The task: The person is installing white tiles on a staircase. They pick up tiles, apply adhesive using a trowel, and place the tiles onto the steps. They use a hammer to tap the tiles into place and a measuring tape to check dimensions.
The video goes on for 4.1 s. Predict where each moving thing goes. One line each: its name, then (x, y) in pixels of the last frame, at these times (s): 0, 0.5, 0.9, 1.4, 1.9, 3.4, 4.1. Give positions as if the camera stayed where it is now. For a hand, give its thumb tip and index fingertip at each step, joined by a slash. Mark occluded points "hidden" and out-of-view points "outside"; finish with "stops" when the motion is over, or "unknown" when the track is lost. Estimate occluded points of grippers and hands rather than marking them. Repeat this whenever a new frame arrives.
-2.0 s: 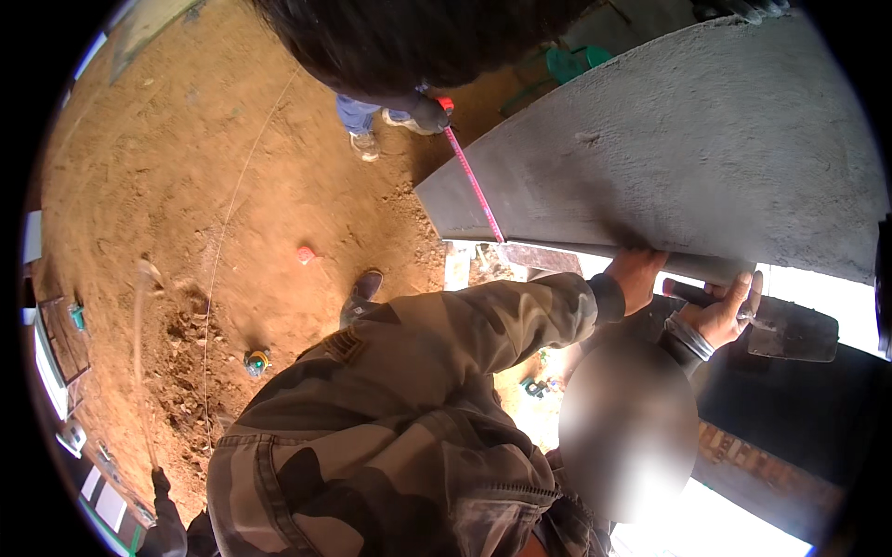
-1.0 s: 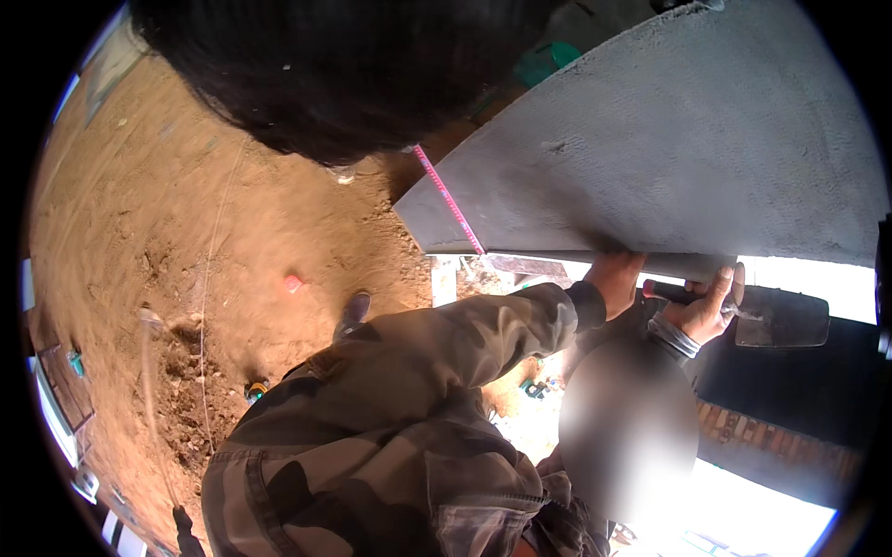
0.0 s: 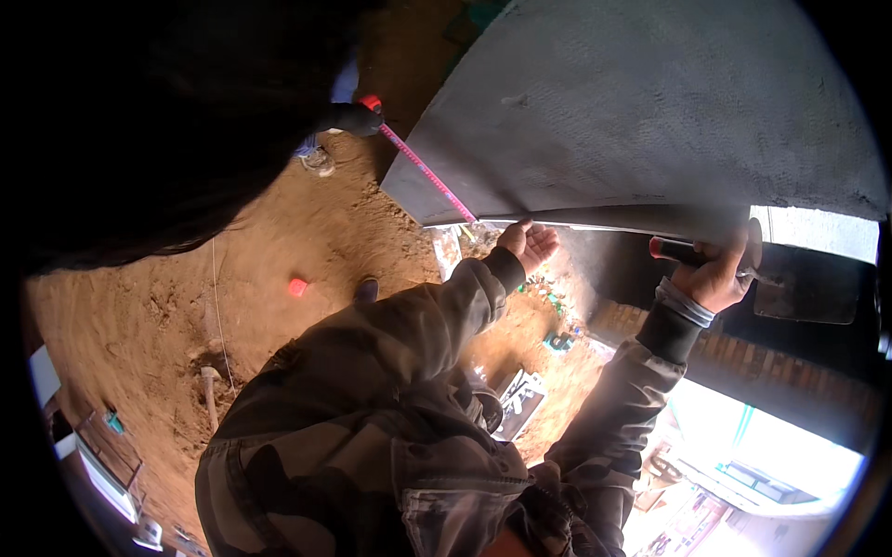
white rectangular tile: (634, 219) (645, 240) (635, 367) (633, 452) (536, 395) (440, 282) (438, 282)
metal trowel with dark handle: (778, 281) (769, 350) (731, 472) (688, 535) (628, 474) (532, 340) (483, 427)
left hand: (527, 219)/(542, 227) (544, 250)/(551, 249) (494, 295)/(505, 293) (504, 325)/(514, 345) (422, 326)/(414, 337) (381, 260)/(379, 265) (383, 271)/(377, 275)
right hand: (739, 228)/(747, 219) (738, 303)/(747, 306) (727, 436)/(736, 434) (681, 522)/(685, 522) (609, 455)/(612, 454) (517, 342)/(511, 349) (488, 428)/(491, 432)

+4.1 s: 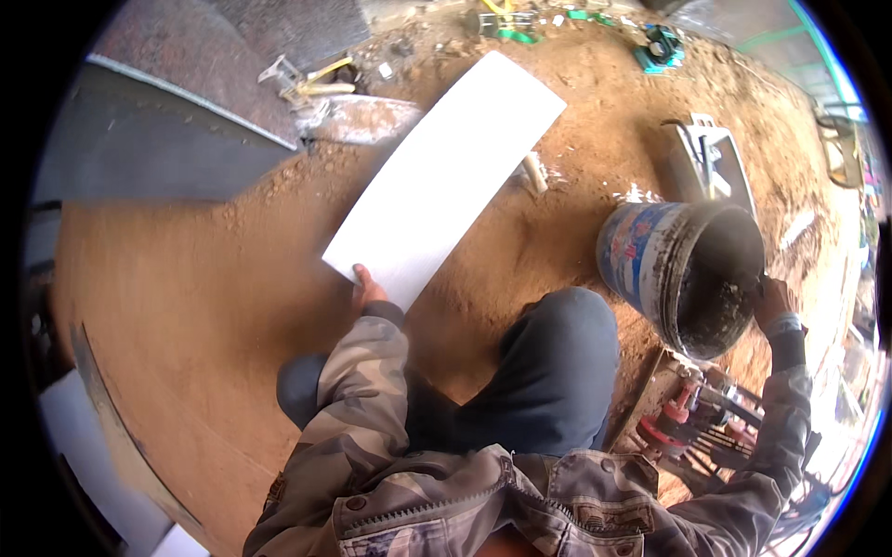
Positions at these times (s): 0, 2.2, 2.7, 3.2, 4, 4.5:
metal trowel with dark handle: (742, 292) (477, 183) (475, 180) (473, 196) (470, 190) (520, 133)
left hand: (356, 264)/(370, 273) (358, 258)/(374, 256) (354, 263)/(369, 261) (356, 268)/(368, 263) (356, 274)/(368, 269) (359, 267)/(372, 262)
right hand: (752, 287)/(759, 288) (511, 206)/(517, 190) (509, 213)/(517, 201) (496, 221)/(503, 211) (499, 198)/(484, 190) (538, 167)/(542, 162)

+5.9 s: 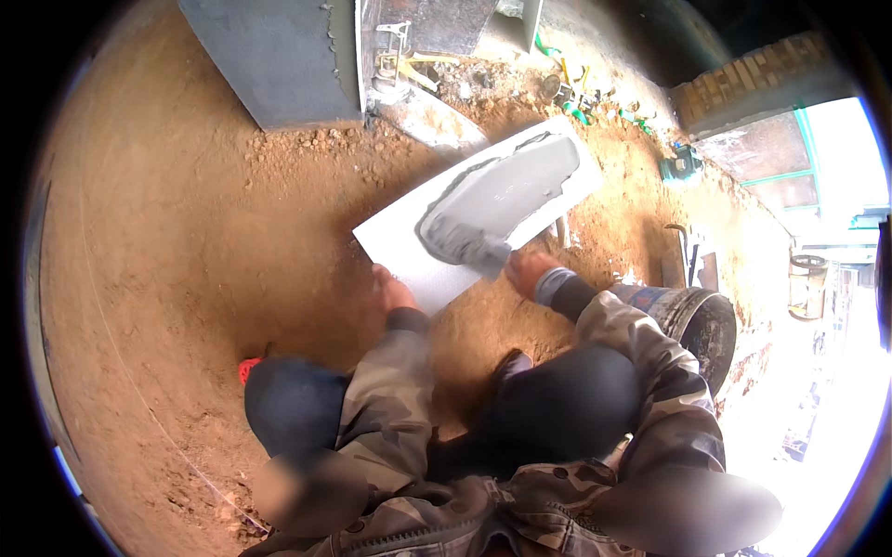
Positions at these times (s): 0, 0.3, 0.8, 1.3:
metal trowel with dark handle: (484, 252) (520, 209) (543, 177) (563, 160)
left hand: (375, 265)/(383, 266) (369, 262)/(379, 261) (363, 272)/(372, 276) (360, 281)/(373, 281)
right hand: (509, 280)/(516, 270) (533, 232)/(541, 235) (554, 200)/(561, 202) (570, 188)/(577, 195)

